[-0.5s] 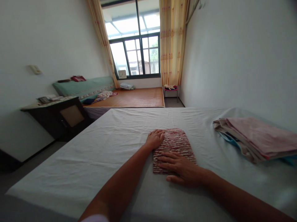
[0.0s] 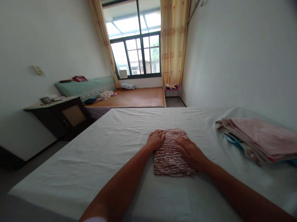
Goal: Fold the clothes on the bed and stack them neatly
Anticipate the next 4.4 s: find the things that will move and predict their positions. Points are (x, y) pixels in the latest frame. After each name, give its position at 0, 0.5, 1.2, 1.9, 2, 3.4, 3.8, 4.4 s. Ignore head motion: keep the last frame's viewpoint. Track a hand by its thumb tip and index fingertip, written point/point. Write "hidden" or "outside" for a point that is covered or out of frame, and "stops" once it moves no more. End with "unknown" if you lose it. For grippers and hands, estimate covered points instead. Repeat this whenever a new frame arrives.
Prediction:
red-and-white patterned garment: (173, 152) (173, 152) (173, 152) (173, 152) (173, 152) (178, 150) (178, 153) (197, 142)
left hand: (164, 135)/(166, 133) (169, 140)/(171, 135) (165, 136)/(167, 134) (160, 135)/(159, 133) (161, 135)/(160, 133) (164, 131)/(162, 129) (157, 135)/(159, 131) (159, 134)/(160, 132)
right hand: (177, 148)/(172, 141) (180, 144)/(176, 136) (172, 169)/(164, 165) (181, 147)/(176, 142) (180, 147)/(176, 142) (185, 138)/(182, 133) (182, 143)/(181, 135) (204, 126)/(200, 121)

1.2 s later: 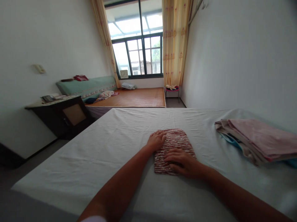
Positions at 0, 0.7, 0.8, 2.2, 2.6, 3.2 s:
red-and-white patterned garment: (174, 150) (174, 150) (174, 150) (178, 149) (178, 153) (197, 141)
left hand: (165, 136)/(167, 133) (160, 134)/(159, 132) (162, 134)/(160, 133) (164, 131)/(162, 128) (157, 134)/(159, 131) (160, 133)/(161, 131)
right hand: (171, 167)/(164, 163) (180, 146)/(176, 142) (180, 146)/(176, 142) (185, 137)/(182, 133) (182, 143)/(181, 135) (204, 126)/(200, 121)

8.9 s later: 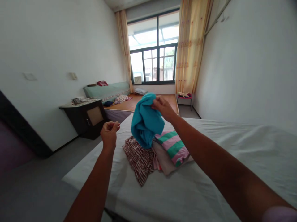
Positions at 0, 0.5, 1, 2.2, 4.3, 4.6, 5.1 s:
turquoise garment: (146, 121) (134, 134) (134, 134) hidden hidden hidden hidden
green-and-pink striped garment: (173, 146) (175, 146) (148, 110) hidden (160, 126) stops
beige garment: (165, 160) (165, 160) (175, 148) hidden (116, 146) stops
light pink shirt: (157, 163) (157, 163) (157, 163) (157, 163) (157, 136) (171, 135) (211, 145)
left hand: (117, 122)/(114, 124) (145, 140)/(145, 142) (165, 153)/(165, 152) unknown
right hand: (153, 106)/(153, 107) (174, 134)/(174, 133) (156, 103)/(158, 104) (177, 136)/(175, 136) (197, 154)/(194, 154) (212, 149)/(208, 148) (235, 141)/(233, 140)

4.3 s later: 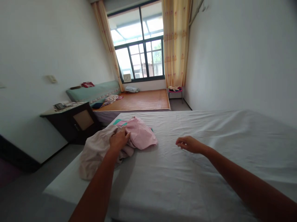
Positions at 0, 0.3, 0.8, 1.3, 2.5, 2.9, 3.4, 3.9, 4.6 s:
light pink shirt: (140, 134) (150, 131) (192, 136) (194, 137) (188, 149) (189, 138) (188, 150) (184, 148) (188, 103)
left hand: (129, 132)/(127, 128) (157, 125)/(160, 124) (167, 128)/(168, 127) (181, 145)/(182, 144) (167, 143)/(169, 139) (165, 130)/(166, 127) (161, 127)/(160, 117) (156, 127)/(156, 117) (156, 106)/(153, 96)
right hand: (180, 145)/(177, 146) (193, 139)/(191, 138) (214, 128)/(213, 128) (219, 130)/(223, 124) (202, 144)/(208, 148) (219, 129)/(212, 122) (212, 139)/(212, 141) (207, 155)/(202, 155) (227, 91)/(230, 90)

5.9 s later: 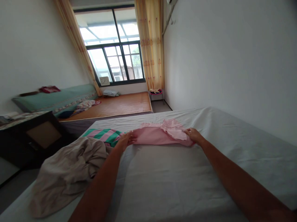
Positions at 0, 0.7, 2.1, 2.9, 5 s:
light pink shirt: (161, 134) (161, 133) (164, 143) stops
left hand: (134, 133)/(135, 136) (136, 139)/(135, 136) (139, 142)/(140, 142) unknown
right hand: (183, 130)/(185, 134) (184, 133)/(181, 133) (183, 139)/(180, 135) (182, 138)/(179, 136) unknown

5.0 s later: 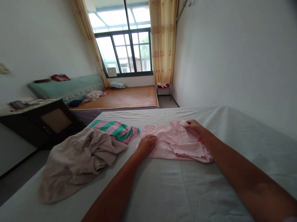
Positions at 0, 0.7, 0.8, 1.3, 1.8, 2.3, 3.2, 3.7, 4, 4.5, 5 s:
light pink shirt: (174, 142) (173, 147) (173, 147) (174, 144) (175, 147) stops
left hand: (156, 143)/(160, 141) (144, 136)/(148, 131) (145, 134)/(149, 131) (143, 129)/(145, 128) (148, 139)/(151, 138) (156, 145)/(158, 146) (148, 141)/(152, 140) (142, 138)/(147, 136) (138, 141)/(145, 140) (152, 143)/(158, 144) (155, 145)/(160, 146)

